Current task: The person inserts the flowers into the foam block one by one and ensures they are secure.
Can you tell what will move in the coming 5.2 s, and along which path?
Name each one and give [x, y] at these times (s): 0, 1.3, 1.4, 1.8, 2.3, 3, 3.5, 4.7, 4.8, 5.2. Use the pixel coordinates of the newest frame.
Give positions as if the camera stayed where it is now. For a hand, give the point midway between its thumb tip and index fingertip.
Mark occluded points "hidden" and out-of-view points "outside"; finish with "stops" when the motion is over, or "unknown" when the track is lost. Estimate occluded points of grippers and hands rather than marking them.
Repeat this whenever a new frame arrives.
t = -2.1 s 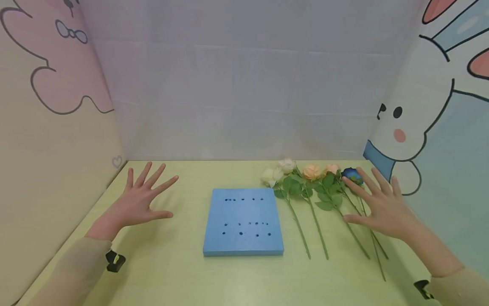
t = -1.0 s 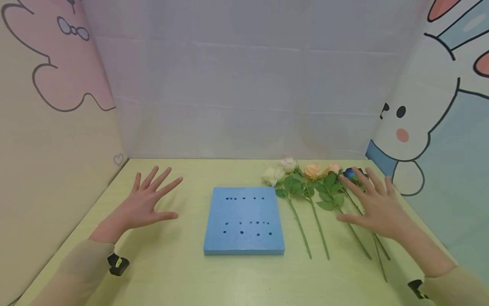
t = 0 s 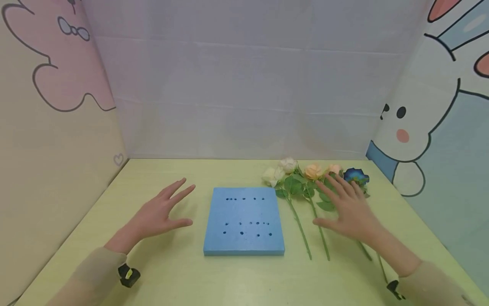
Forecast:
cream yellow rose: [290, 202] [290, 202] [290, 202] [290, 202] [290, 202] [290, 202] [289, 202] [273, 146] [270, 142] [252, 140]
left hand: [191, 205] [210, 216] [210, 217] [211, 220] stops
right hand: [314, 201] [296, 213] [295, 213] [295, 213] [294, 216] [293, 217] [292, 216] [275, 169] [271, 167] [254, 165]

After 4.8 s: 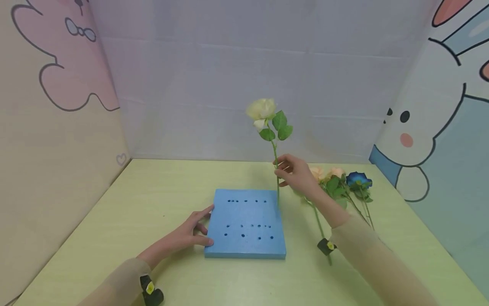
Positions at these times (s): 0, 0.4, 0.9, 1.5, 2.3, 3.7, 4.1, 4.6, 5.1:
cream yellow rose: [273, 144] [255, 142] [240, 143] [231, 147] [229, 153] [228, 156] stops
right hand: [273, 169] [256, 167] [241, 167] [231, 170] [229, 175] [228, 179] [229, 181] stops

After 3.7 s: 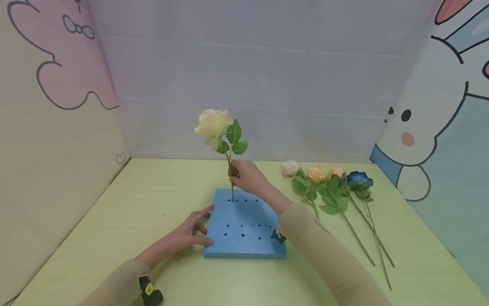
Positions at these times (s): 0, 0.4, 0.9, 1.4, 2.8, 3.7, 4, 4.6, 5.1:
right hand: [228, 179] [229, 180] [230, 182] [228, 183] [226, 179] [227, 175] [227, 175] [241, 170] [267, 168]

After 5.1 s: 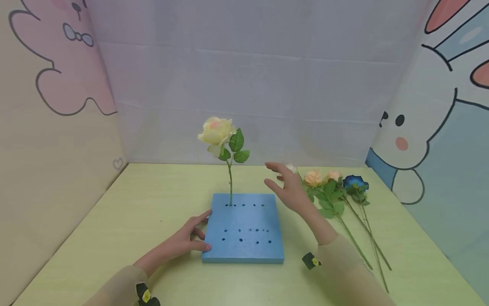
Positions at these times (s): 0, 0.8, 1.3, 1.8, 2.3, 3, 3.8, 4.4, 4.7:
right hand: [264, 172] [297, 173] [308, 178] [309, 187] [312, 194] [311, 206] [311, 217] stops

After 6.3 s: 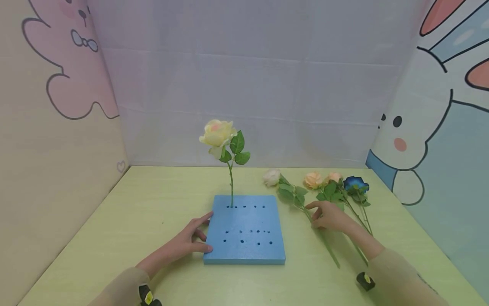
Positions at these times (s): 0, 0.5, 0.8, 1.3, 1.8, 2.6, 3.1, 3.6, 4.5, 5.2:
pale pink rose: [304, 210] [303, 207] [303, 199] [296, 178] [287, 158] [278, 144] [274, 145] [268, 148] [262, 154] [262, 155]
right hand: [308, 217] [305, 214] [305, 206] [299, 189] [288, 177] [274, 173] [269, 172] [264, 173] [262, 183] [261, 184]

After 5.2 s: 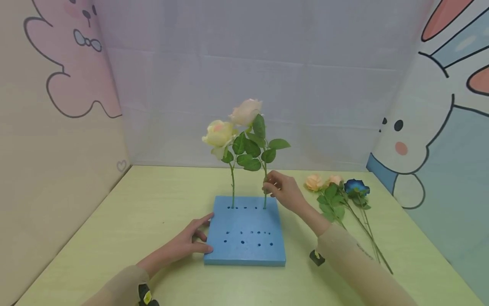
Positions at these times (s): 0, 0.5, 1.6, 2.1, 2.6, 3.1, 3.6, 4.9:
right hand: [263, 185] [261, 186] [262, 185] [262, 186] [262, 185] [263, 179] [274, 180] [329, 179]

